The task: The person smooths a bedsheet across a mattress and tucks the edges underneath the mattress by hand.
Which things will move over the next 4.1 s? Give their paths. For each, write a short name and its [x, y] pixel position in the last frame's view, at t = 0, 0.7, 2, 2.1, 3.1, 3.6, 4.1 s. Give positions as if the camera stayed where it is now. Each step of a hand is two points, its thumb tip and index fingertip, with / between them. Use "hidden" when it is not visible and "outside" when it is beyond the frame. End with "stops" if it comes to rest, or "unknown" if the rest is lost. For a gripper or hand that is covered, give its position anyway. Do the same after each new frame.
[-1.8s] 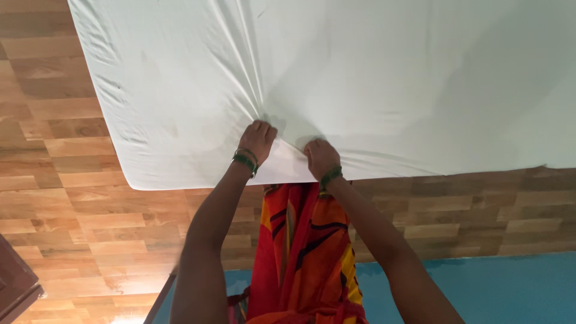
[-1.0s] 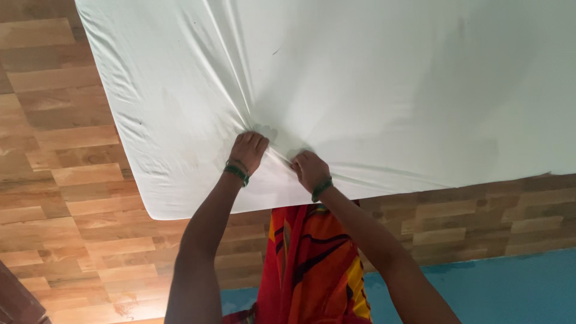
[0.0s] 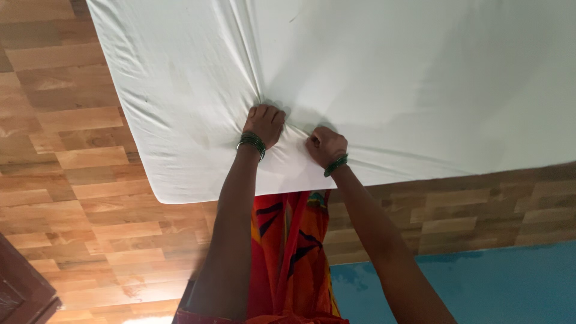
white bedsheet: [333, 92] [329, 96] [320, 93] [318, 93] [317, 82] [306, 97] [281, 98]
left hand: [280, 126]/[281, 117] [244, 107]/[251, 101] [216, 118]/[220, 111] [221, 127]/[225, 117] [214, 130]/[218, 125] [206, 131]/[213, 125] [188, 142]/[195, 138]
right hand: [308, 140]/[315, 142] [287, 148]/[293, 138] [263, 135]/[262, 134] [258, 136]/[261, 134] [268, 137]/[267, 137] [265, 138]/[264, 138] [248, 151]/[246, 151]

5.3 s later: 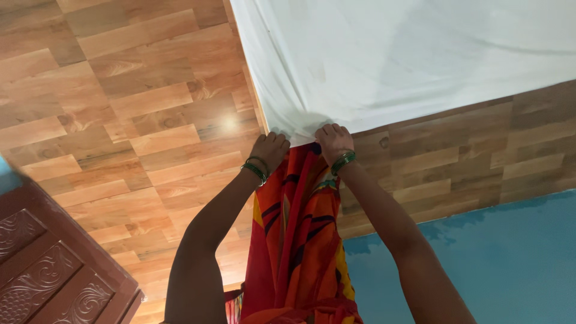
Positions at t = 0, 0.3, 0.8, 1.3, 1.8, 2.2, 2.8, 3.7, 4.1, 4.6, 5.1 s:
white bedsheet: [392, 59] [387, 46] [388, 59] [384, 64] [383, 61] [386, 54] [389, 61] [407, 28] [401, 45] outside outside
left hand: [282, 153]/[283, 145] [259, 202]/[258, 201] [277, 132]/[273, 139] [281, 132]/[275, 138] [275, 136]/[271, 143] [273, 140]/[269, 144] [259, 83]/[260, 92] [240, 62]/[239, 65] [224, 74]/[222, 76] outside outside
right hand: [319, 139]/[319, 137] [321, 137]/[319, 137] [305, 141]/[308, 135] [301, 136]/[306, 134] [295, 143]/[299, 143] [314, 114]/[321, 100] [335, 52]/[365, 34] [306, 75]/[335, 50] [292, 94]/[322, 70] [338, 52]/[374, 23] [359, 14]/outside

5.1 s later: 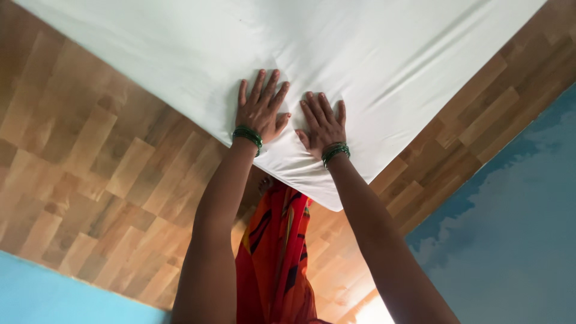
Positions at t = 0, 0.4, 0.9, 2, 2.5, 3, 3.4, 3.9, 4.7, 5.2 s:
white bedsheet: [301, 65] [280, 63] [246, 66] [215, 112] [213, 107] [208, 100] [201, 100] [198, 96] [219, 104] [228, 115]
left hand: [288, 114]/[287, 80] [275, 89]/[274, 54] [272, 84]/[268, 52] [248, 129]/[271, 124] [248, 133]/[267, 135] [231, 121]/[255, 123] [229, 126]/[250, 133] [250, 163]/[269, 131] [290, 164]/[300, 134] [283, 155]/[293, 129]
right hand: [297, 128]/[304, 98] [300, 90]/[326, 62] [298, 119]/[331, 103] [277, 157]/[280, 131] [285, 150]/[277, 138] [313, 156]/[303, 136] [315, 154]/[302, 142] [313, 155]/[302, 145] [292, 153]/[293, 142] [314, 143]/[312, 132]

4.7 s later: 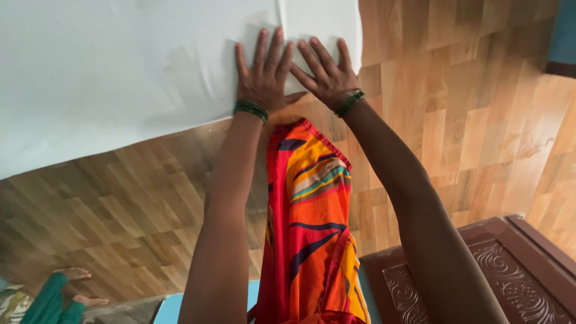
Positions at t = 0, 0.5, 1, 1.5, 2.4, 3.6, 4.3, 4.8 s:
white bedsheet: [167, 68] [179, 76] [179, 80] [173, 74] [172, 70] [166, 62] [130, 46] [137, 34]
left hand: [306, 95]/[289, 44] [291, 87]/[269, 42] [324, 70]/[311, 21] [329, 71]/[312, 26] [325, 72]/[314, 31] [323, 87]/[317, 42] [324, 82]/[328, 50] [333, 86]/[329, 70]
right hand: [303, 79]/[291, 62] [328, 47]/[311, 31] [331, 45]/[317, 32] [350, 71]/[341, 37] [355, 81]/[333, 58] [360, 66]/[334, 50] outside outside

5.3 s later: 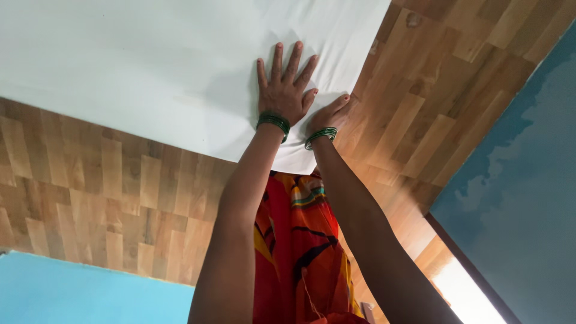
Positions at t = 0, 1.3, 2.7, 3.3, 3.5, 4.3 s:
white bedsheet: [198, 72] [218, 34] [278, 48] [273, 47] [273, 54] [270, 29]
left hand: [315, 88]/[315, 54] [310, 113]/[312, 83] [326, 105]/[320, 75] [325, 112]/[320, 83] [323, 114]/[317, 86] [318, 116]/[313, 88]
right hand: [347, 96]/[345, 91] [303, 16]/outside [321, 35]/outside [321, 12]/outside outside [340, 0]/outside

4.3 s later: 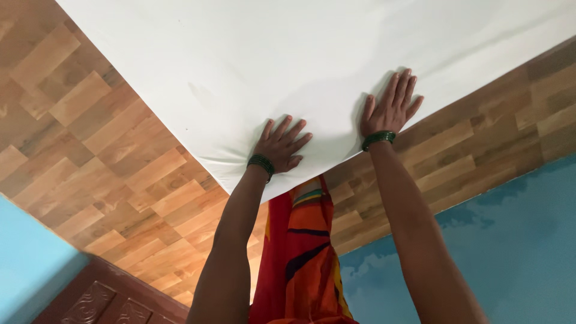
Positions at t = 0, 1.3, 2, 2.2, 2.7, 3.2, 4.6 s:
white bedsheet: [306, 70] [322, 60] [346, 64] [352, 63] [367, 33] [370, 32] outside
left hand: [300, 158]/[309, 135] [351, 101]/[341, 68] [351, 110]/[343, 78] [352, 112]/[344, 81] [356, 117]/[348, 87] [405, 87]/[408, 49] [387, 19]/outside
right hand: [370, 93]/[399, 72] [370, 111]/[399, 89] [410, 101]/[400, 69] [412, 97]/[405, 66] [414, 109]/[405, 81] [415, 116]/[406, 90] outside

